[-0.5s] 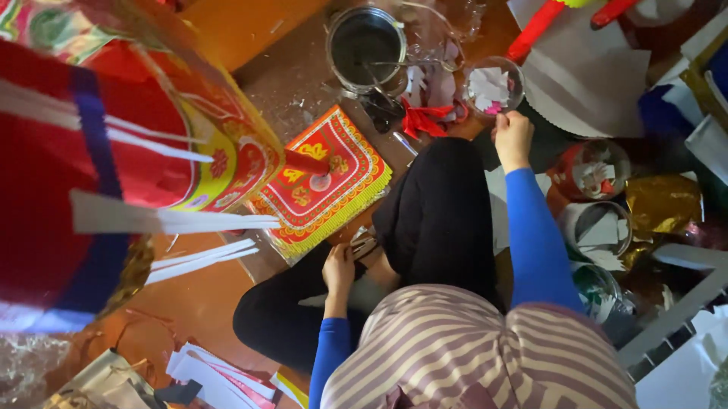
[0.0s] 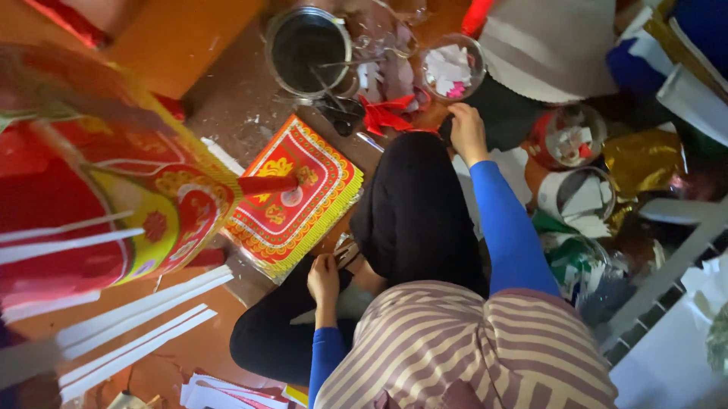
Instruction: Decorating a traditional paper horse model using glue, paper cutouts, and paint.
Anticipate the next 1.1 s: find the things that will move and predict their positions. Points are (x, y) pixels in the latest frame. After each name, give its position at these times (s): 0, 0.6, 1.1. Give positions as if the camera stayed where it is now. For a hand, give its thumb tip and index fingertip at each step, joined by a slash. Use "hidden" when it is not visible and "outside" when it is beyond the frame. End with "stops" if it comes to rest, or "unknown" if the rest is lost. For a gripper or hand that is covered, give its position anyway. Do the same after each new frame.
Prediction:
right hand: (455, 115)/(449, 108) (574, 156)/(569, 159) (559, 133)/(560, 138)

